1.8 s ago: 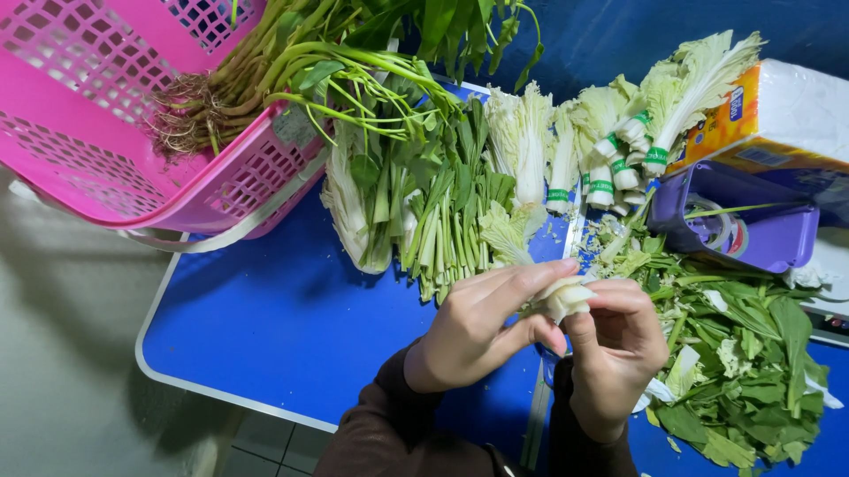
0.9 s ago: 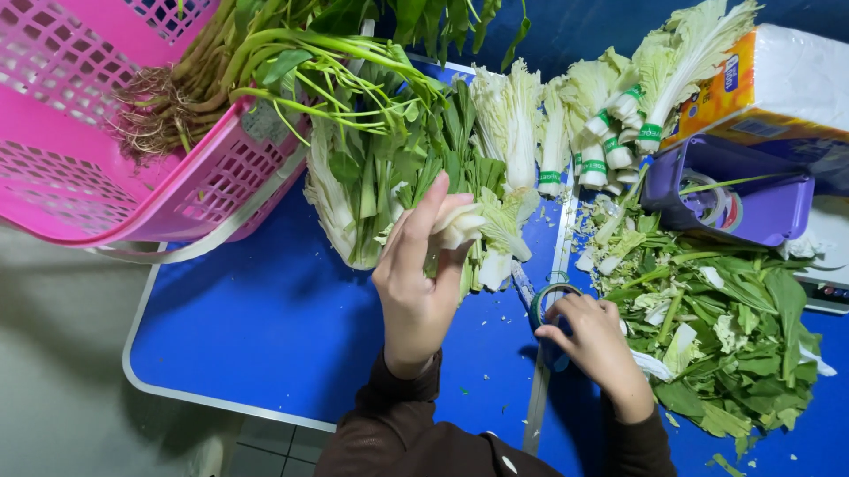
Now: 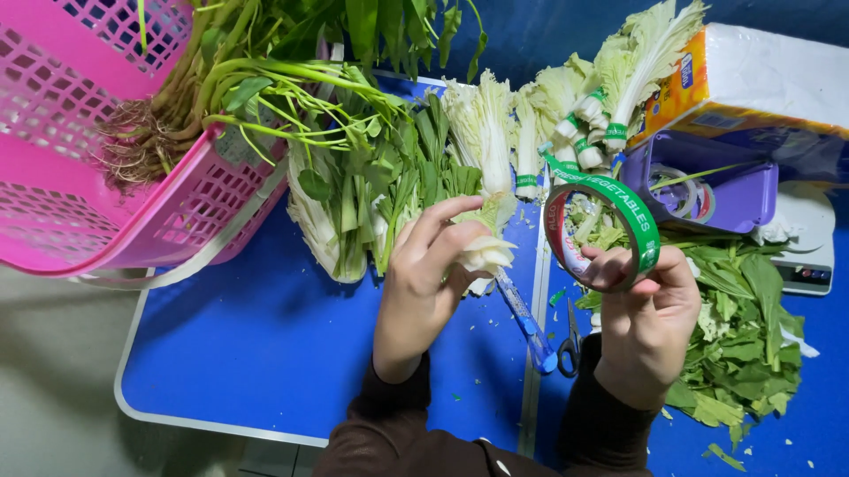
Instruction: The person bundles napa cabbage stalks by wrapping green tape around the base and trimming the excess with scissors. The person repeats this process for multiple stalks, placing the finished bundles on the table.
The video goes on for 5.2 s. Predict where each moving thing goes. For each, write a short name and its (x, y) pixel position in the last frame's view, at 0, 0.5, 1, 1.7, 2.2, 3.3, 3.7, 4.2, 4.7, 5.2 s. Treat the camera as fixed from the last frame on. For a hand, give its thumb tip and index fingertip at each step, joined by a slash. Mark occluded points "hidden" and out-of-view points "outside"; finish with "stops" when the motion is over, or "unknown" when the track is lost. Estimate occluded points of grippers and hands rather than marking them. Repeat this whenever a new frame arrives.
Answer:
napa cabbage leaf bunch: (483, 256) (507, 325) (537, 317) (526, 370) (515, 355) (486, 289) (527, 258) (562, 264) (493, 263) (496, 262)
green printed tape roll: (601, 233) (587, 249) (543, 234) (579, 309) (572, 304) (567, 329) (533, 318) (562, 303) (561, 305) (571, 305)
left hand: (484, 255)/(491, 236) (513, 352)/(529, 311) (536, 319)/(541, 297) (531, 379)/(545, 352) (506, 350)/(532, 340) (494, 300)/(506, 270) (524, 271)/(508, 251) (549, 295)/(539, 288) (560, 262)/(554, 264) (578, 280)/(554, 291)
right hand: (647, 290)/(631, 278) (626, 265)/(609, 256) (622, 267)/(612, 245) (629, 311)/(601, 265) (635, 310)/(614, 284) (733, 391)/(654, 360) (593, 367)/(590, 334) (582, 289)/(577, 285) (574, 282)/(607, 293) (582, 267)/(609, 281)

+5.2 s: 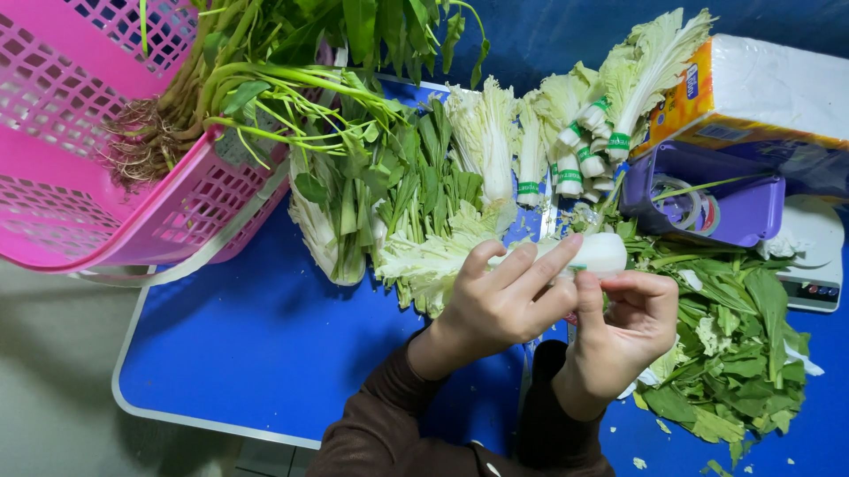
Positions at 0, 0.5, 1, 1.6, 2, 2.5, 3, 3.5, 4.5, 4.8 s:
napa cabbage leaf bunch: (497, 262) (495, 247) (470, 234) (464, 234) (511, 230) (478, 214) (476, 208) (488, 229) (501, 290) (505, 300)
green printed tape roll: (573, 307) (557, 295) (536, 284) (543, 279) (535, 271) (525, 261) (544, 282) (553, 281) (587, 280) (587, 288)
left hand: (580, 281)/(556, 292) (562, 252)/(579, 231) (517, 245)/(526, 227) (473, 248)/(492, 224) (498, 251)/(508, 219) (450, 216)/(466, 187) (432, 219)/(461, 188) (473, 237)/(472, 205) (497, 270)/(518, 238) (508, 280)/(538, 262)
right hand: (585, 270)/(612, 285) (580, 272)/(617, 267) (522, 290)/(580, 292) (518, 284)/(521, 260) (476, 292)/(501, 232) (514, 288)/(518, 283) (550, 336)/(554, 303) (576, 336)/(560, 300) (615, 325)/(595, 292) (612, 331)/(591, 296)

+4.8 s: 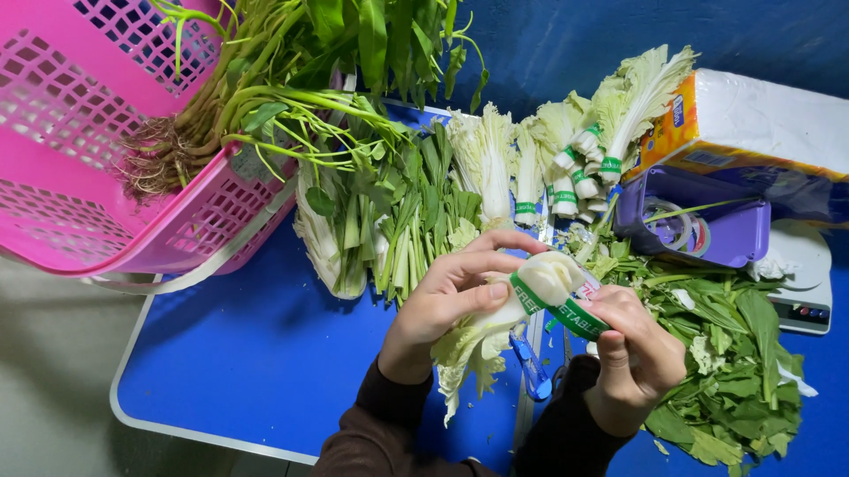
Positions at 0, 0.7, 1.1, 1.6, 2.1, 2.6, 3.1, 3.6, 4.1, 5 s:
napa cabbage leaf bunch: (504, 307) (527, 282) (545, 237) (536, 230) (512, 243) (507, 258) (495, 255) (485, 243) (476, 252) (484, 273)
green printed tape roll: (581, 299) (586, 292) (586, 286) (560, 286) (545, 290) (567, 277) (559, 282) (547, 286) (562, 288) (558, 299)
left hand: (507, 288)/(535, 273) (528, 267)/(524, 261) (540, 254)/(538, 228) (510, 242)/(518, 218) (467, 232)/(494, 223) (484, 254)/(497, 242) (464, 258)/(485, 236) (457, 241)/(469, 227) (457, 241)/(456, 250) (490, 303)/(522, 307)
right hand: (604, 339)/(585, 307) (599, 331)/(594, 302) (574, 323)/(575, 296) (551, 346)/(552, 311) (534, 346)/(530, 310) (558, 323)/(562, 292) (546, 336)/(550, 303) (531, 345)/(534, 311) (551, 351)/(551, 319) (525, 375)/(545, 329)

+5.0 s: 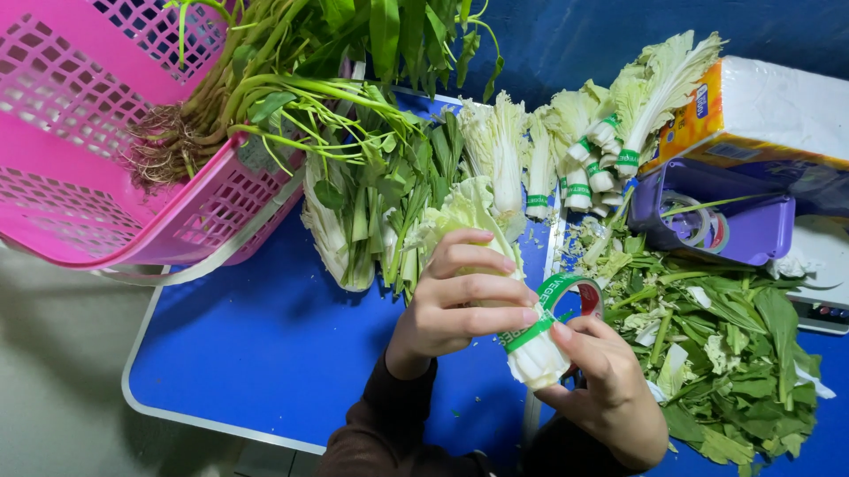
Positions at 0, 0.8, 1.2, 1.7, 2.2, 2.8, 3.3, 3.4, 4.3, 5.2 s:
napa cabbage leaf bunch: (495, 278) (489, 281) (487, 276) (492, 279) (486, 277) (502, 294) (495, 243) (499, 244) (514, 268) (536, 290)
green printed tape roll: (570, 302) (542, 300) (531, 295) (535, 296) (529, 296) (535, 338) (572, 269) (581, 269) (598, 265) (598, 271)
left hand: (501, 310)/(534, 315) (489, 311)/(529, 312) (483, 302)/(522, 307) (507, 311)/(536, 315) (494, 305)/(527, 310) (469, 295)/(521, 286) (462, 265)/(491, 223) (465, 265)/(498, 223) (491, 276)/(516, 249) (510, 277)/(528, 272)
right hand: (533, 378)/(556, 334) (532, 384)/(570, 329) (529, 379)/(566, 293) (532, 383)/(548, 323) (526, 372)/(542, 309) (521, 377)/(540, 341) (549, 319)/(559, 320) (562, 317)/(567, 321) (583, 315)/(585, 312) (590, 326)/(592, 310)

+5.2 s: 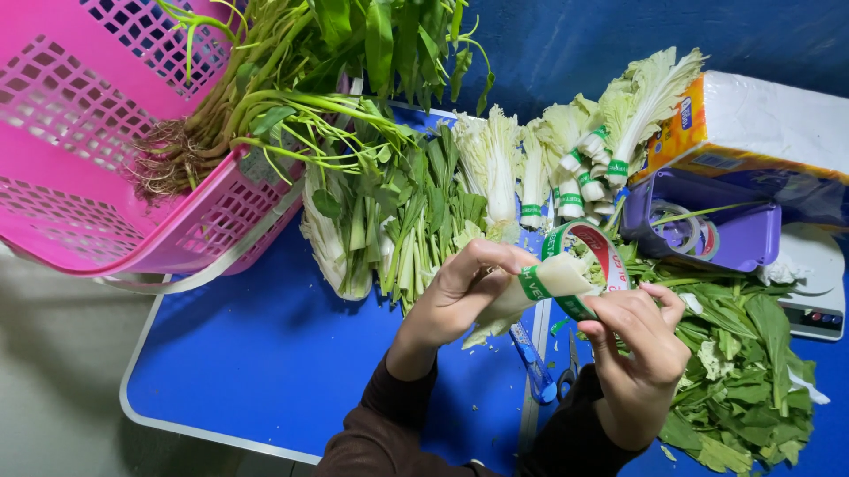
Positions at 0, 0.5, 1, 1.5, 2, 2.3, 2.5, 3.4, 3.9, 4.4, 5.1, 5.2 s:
napa cabbage leaf bunch: (525, 289) (539, 274) (544, 269) (554, 243) (532, 239) (538, 242) (542, 245) (533, 305) (548, 278) (542, 283) (525, 302) (521, 299)
green printed tape roll: (585, 270) (599, 280) (604, 280) (594, 281) (573, 283) (592, 274) (606, 270) (618, 266) (615, 263) (596, 264) (579, 310) (575, 306)
blue utility knife: (531, 358) (531, 358) (531, 358) (531, 358) (531, 358) (531, 358) (531, 358) (531, 358) (531, 358) (531, 358) (531, 358) (514, 350)
left hand: (501, 277)/(517, 271) (559, 335)/(549, 268) (555, 304)/(548, 261) (547, 275)/(545, 239) (508, 257)/(523, 231) (521, 256)/(528, 230) (526, 260)/(529, 233) (551, 306)/(561, 275) (563, 310)/(570, 260) (557, 282)/(557, 275) (557, 281)/(545, 278) (550, 274)/(540, 274)
right hand: (578, 323)/(580, 308) (589, 321)/(591, 304) (596, 321)/(591, 303) (567, 330)/(569, 311) (531, 327)/(547, 299) (570, 317)/(569, 292) (584, 311)/(585, 286) (610, 291)/(608, 281) (594, 290)/(600, 292) (609, 300)/(608, 296) (523, 362)/(539, 340) (525, 357)/(541, 336)

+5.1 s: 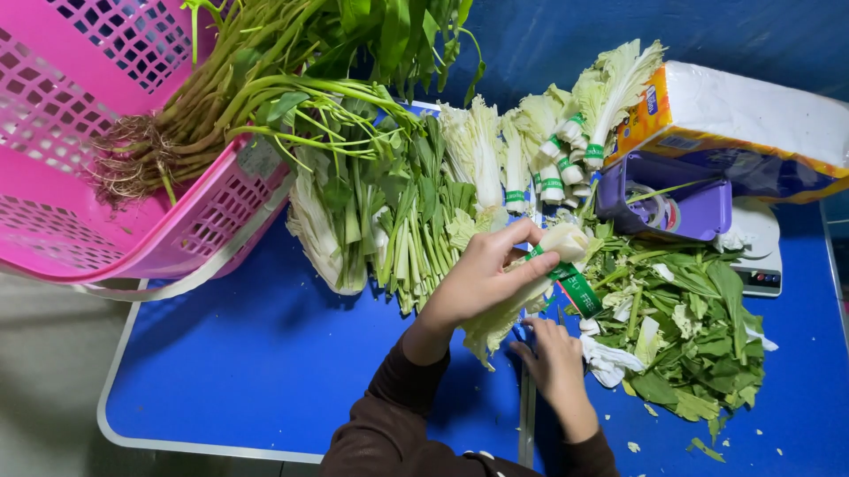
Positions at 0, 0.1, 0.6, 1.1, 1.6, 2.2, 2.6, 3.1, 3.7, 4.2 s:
napa cabbage leaf bunch: (524, 282) (521, 280) (512, 270) (522, 276) (531, 289) (526, 280) (523, 280) (524, 280) (532, 275) (528, 269)
green printed tape roll: (576, 285) (572, 281) (563, 267) (583, 272) (601, 272) (591, 260) (592, 261) (601, 258) (605, 256) (573, 247)
blue utility knife: (528, 327) (528, 325) (579, 303) (646, 307) (695, 261) (610, 305) (563, 310) (566, 303) (570, 299) (587, 292)
left hand: (554, 260)/(541, 258) (548, 253)/(536, 254) (535, 239)/(526, 241) (550, 246)/(528, 248) (561, 260)/(544, 260) (549, 243)/(524, 250) (545, 246)/(522, 253) (549, 247)/(528, 257) (550, 251)/(531, 256) (543, 243)/(524, 251)
right hand: (511, 345)/(523, 323) (511, 340)/(524, 319) (566, 315)/(585, 305) (609, 309)/(630, 285) (647, 291)/(666, 264) (561, 344)/(606, 313) (532, 339)/(568, 319) (525, 340)/(562, 320) (523, 337)/(565, 311) (537, 336)/(591, 311)

